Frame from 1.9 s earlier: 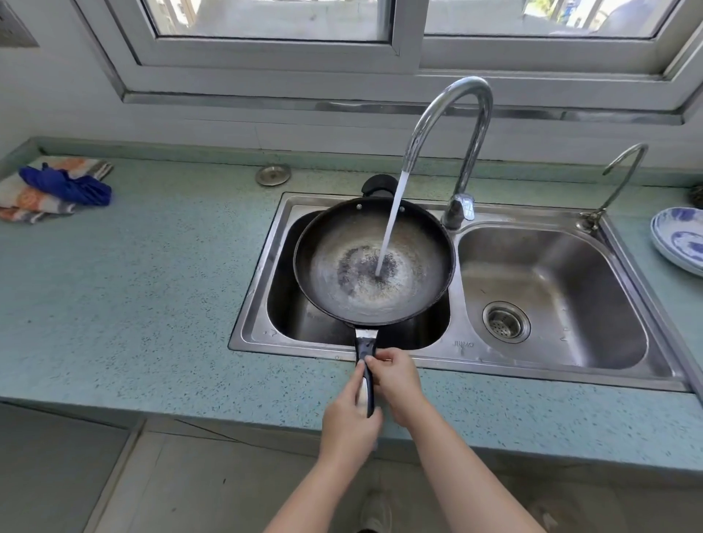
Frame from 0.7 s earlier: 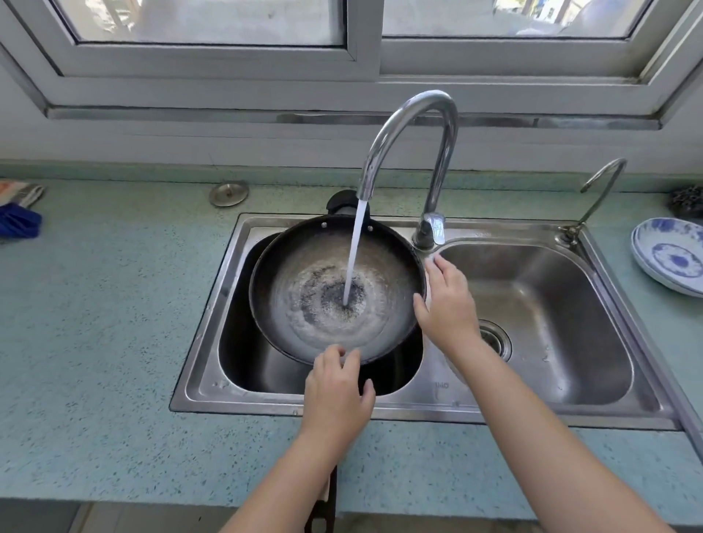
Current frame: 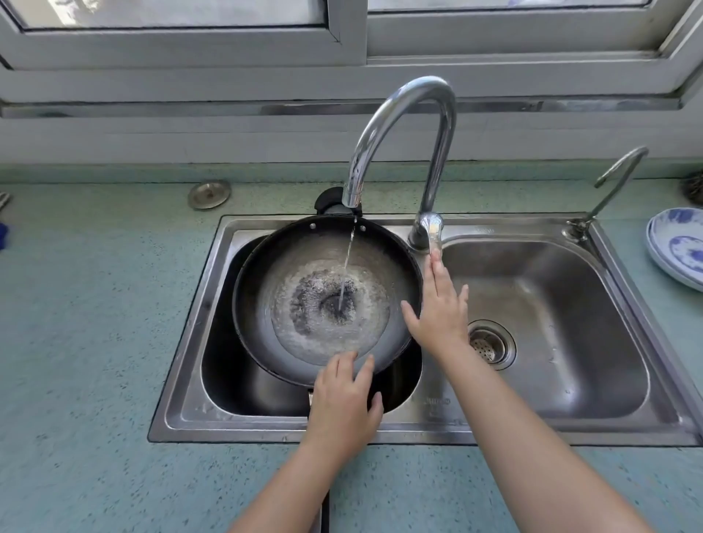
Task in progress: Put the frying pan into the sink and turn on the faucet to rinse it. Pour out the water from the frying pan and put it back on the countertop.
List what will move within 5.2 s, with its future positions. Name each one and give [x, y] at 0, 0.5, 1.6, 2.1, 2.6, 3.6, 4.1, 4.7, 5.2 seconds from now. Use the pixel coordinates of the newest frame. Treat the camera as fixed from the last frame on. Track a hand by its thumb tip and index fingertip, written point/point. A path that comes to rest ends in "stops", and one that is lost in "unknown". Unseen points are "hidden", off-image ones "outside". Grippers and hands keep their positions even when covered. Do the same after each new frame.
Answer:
black frying pan: [327, 302] [327, 302] [320, 317] [326, 308] [315, 313] [319, 313] [324, 298] stops
left hand: [372, 417]/[366, 375] [346, 433]/[338, 392] [342, 506]/[311, 445] [325, 510]/[311, 455] [312, 506]/[294, 440] [331, 484]/[301, 439] [319, 502]/[312, 456] [309, 497]/[301, 459] [319, 486]/[299, 445]
right hand: [401, 303]/[429, 260] [383, 353]/[397, 318] [320, 470]/[314, 495] [306, 455]/[292, 467] [299, 454]/[283, 467] [308, 460]/[289, 464] [313, 432]/[290, 438] [303, 435]/[285, 450] [303, 435]/[285, 454]

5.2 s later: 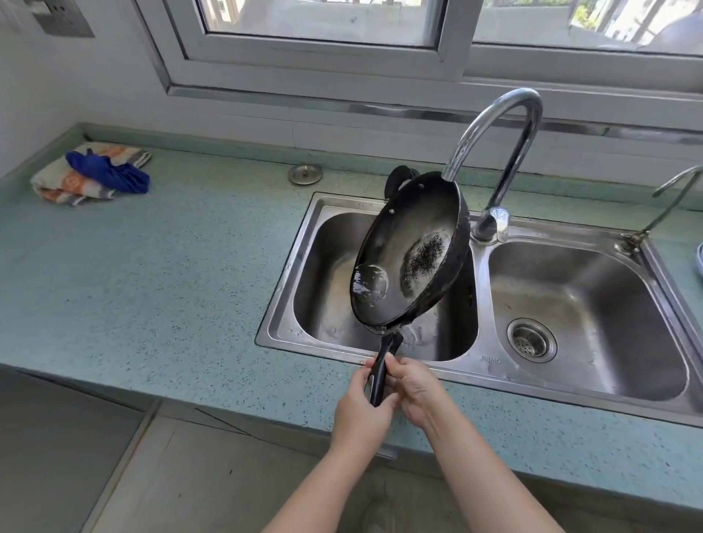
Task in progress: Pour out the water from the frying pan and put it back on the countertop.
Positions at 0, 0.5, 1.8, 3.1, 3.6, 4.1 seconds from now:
black frying pan: [410, 252] [409, 243] [398, 242] [388, 241] stops
left hand: [395, 392]/[378, 363] [380, 409]/[383, 375] [384, 406]/[384, 385] [386, 404]/[387, 381] [391, 403]/[389, 386] [396, 403]/[397, 382]
right hand: [382, 355]/[371, 363] [375, 352]/[372, 359] stops

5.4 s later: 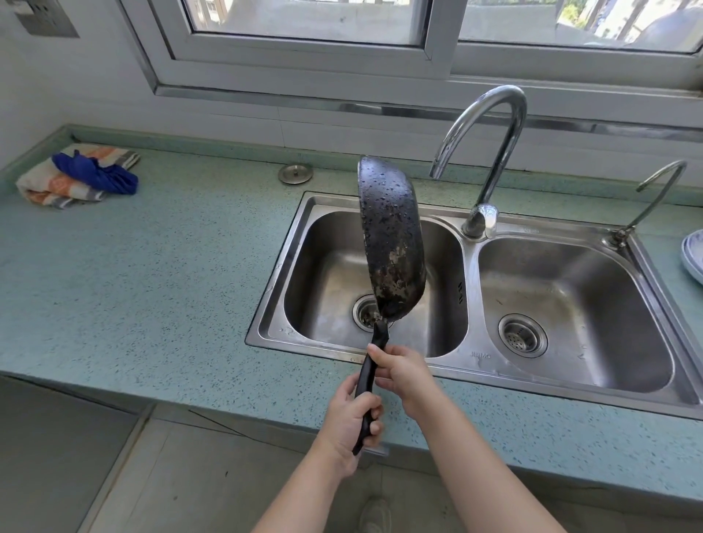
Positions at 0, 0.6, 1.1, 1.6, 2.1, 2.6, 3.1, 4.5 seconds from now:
black frying pan: [392, 238] [402, 247] [394, 262] [396, 259] [378, 267] [290, 313] outside hidden
left hand: [379, 403]/[380, 383] [384, 407]/[381, 371] [400, 407]/[393, 373] [402, 401]/[401, 364] [389, 417]/[394, 381] [326, 517]/[321, 463] outside unknown
right hand: [365, 347]/[368, 353] [375, 349]/[367, 356] [382, 359]/[370, 361] [365, 356]/[375, 356] [355, 370]/[363, 370] [281, 444]/[296, 436] outside unknown

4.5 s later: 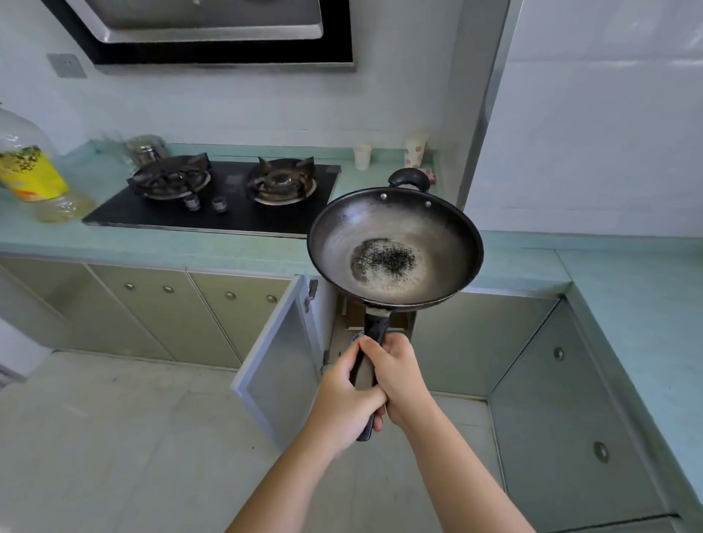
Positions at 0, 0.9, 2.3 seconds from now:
black frying pan: [394, 248] [337, 179] [372, 167]
left hand: [382, 387]/[395, 338] [301, 254]/[318, 235] [335, 224]/[346, 207]
right hand: [361, 337]/[364, 343] [311, 235]/[310, 241] [338, 207]/[341, 215]

